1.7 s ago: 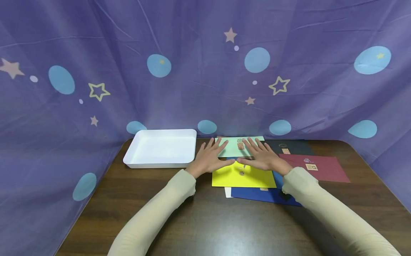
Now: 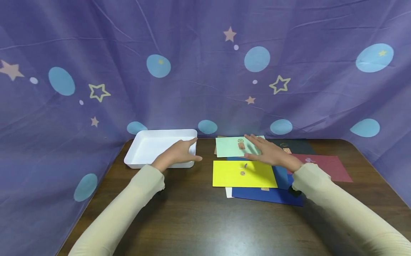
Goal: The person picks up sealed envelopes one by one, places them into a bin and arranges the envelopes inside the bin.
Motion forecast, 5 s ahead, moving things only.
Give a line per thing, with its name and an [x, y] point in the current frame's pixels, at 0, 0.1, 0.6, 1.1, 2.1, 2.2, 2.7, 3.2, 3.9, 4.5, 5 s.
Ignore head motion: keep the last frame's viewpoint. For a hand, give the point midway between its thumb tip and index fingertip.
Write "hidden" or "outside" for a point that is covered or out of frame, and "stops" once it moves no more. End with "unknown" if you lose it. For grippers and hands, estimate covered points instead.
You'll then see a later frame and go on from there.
white plastic bin: [162, 149] [162, 149] [161, 149] [168, 156] [175, 166] stops
left hand: [195, 148] [190, 152] [174, 165] [184, 173] [182, 166] [179, 163] [159, 151] [146, 149] [139, 155] [137, 160] [140, 161]
right hand: [241, 145] [242, 144] [248, 147] [250, 151] [250, 160] [250, 162] [252, 165] [253, 167] stops

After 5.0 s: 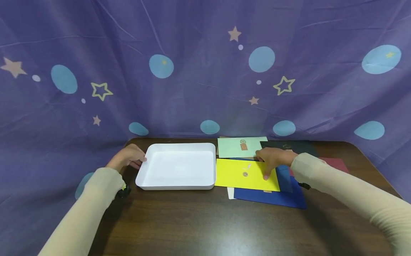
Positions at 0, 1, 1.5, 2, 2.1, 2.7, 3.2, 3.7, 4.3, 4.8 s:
yellow envelope: [247, 174] [248, 172] [253, 160] [250, 146] [249, 145] [235, 140] [228, 141] [223, 145] [217, 155] [211, 160]
right hand: [255, 170] [260, 165] [265, 150] [264, 136] [263, 135] [251, 133] [244, 134] [238, 136] [228, 142] [222, 146]

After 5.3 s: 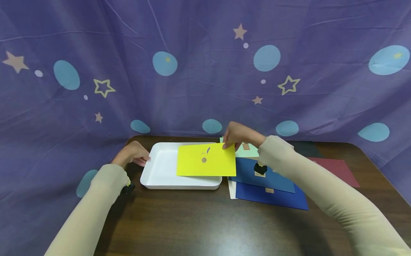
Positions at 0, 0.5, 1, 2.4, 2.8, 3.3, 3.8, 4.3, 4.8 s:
yellow envelope: [206, 160] [199, 161] [192, 162] [185, 164] [184, 165] [183, 166] [182, 168] stops
right hand: [218, 147] [211, 148] [204, 149] [199, 152] [198, 153] [197, 154] stops

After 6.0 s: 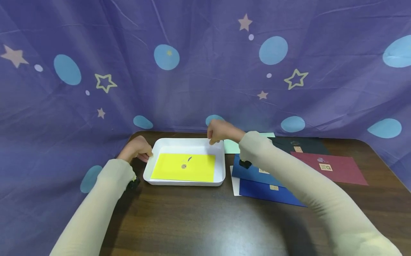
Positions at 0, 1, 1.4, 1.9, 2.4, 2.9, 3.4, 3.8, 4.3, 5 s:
right hand: [204, 142] [243, 142] [258, 151] [270, 160] [279, 165] stops

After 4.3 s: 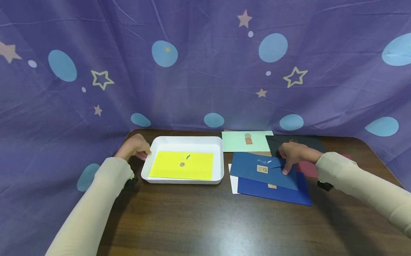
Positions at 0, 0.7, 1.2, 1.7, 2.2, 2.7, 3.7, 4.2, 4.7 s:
teal-blue envelope: [263, 169] [263, 170] [264, 169] [263, 169] [263, 169] [264, 166] [264, 161] [255, 149] [237, 150]
right hand: [277, 166] [278, 165] [279, 167] [281, 167] [283, 162] [283, 158] [283, 151] [276, 142] [260, 140]

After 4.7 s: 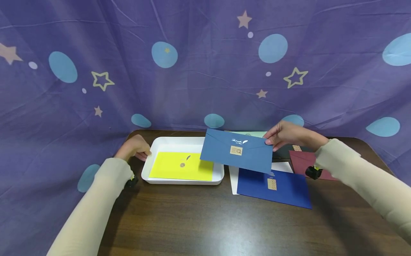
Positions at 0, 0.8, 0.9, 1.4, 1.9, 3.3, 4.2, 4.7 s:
teal-blue envelope: [237, 151] [214, 152] [212, 152] [206, 155] [197, 156] [182, 159] stops
right hand: [260, 140] [236, 138] [235, 139] [225, 140] [215, 142] [202, 147] stops

